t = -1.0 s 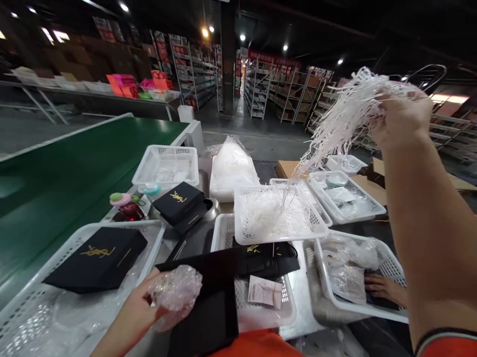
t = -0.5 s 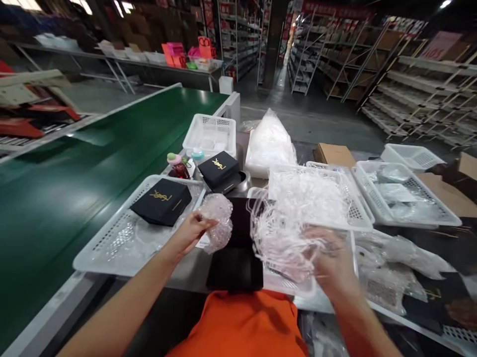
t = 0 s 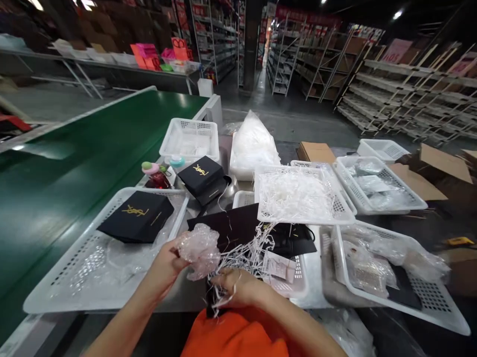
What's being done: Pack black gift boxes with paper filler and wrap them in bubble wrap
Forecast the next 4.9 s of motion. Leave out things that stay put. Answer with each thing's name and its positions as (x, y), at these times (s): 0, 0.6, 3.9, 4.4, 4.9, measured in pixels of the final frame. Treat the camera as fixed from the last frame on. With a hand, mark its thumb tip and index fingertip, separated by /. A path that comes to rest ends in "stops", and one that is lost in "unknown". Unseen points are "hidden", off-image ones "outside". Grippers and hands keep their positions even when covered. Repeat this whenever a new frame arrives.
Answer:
black gift box with gold logo: (227, 253) (227, 261) hidden (226, 268) (222, 271)
bunch of white shredded paper: (240, 266) (231, 282) stops
pink bubble-wrapped item: (200, 250) (197, 258) hidden (199, 273) (195, 284)
right hand: (219, 309)/(211, 289) (266, 245)/(254, 236) unknown

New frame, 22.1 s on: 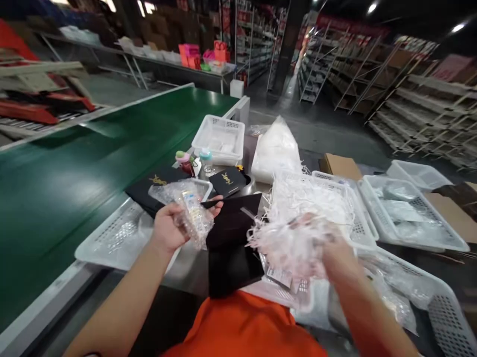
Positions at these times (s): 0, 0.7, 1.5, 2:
black gift box with gold logo: (233, 243) (238, 241) (236, 255) (236, 250)
bunch of white shredded paper: (291, 246) (232, 261) (233, 268) (226, 272)
bubble-wrapped perfume bottle: (189, 211) (187, 224) (188, 243) (188, 252)
left hand: (184, 209)/(199, 199) (178, 224)/(200, 215) (182, 242)/(197, 237) (181, 253)/(200, 240)
right hand: (297, 233)/(288, 226) (247, 266)/(244, 261) (258, 264)/(254, 264) (236, 275)/(232, 272)

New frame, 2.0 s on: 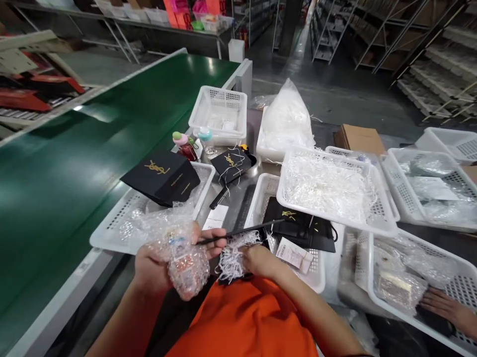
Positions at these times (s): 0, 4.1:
bubble-wrapped perfume bottle: (181, 256) (238, 256)
left hand: (172, 257)/(195, 240) (215, 239)/(218, 238)
right hand: (245, 260)/(241, 257) (258, 269)/(256, 271)

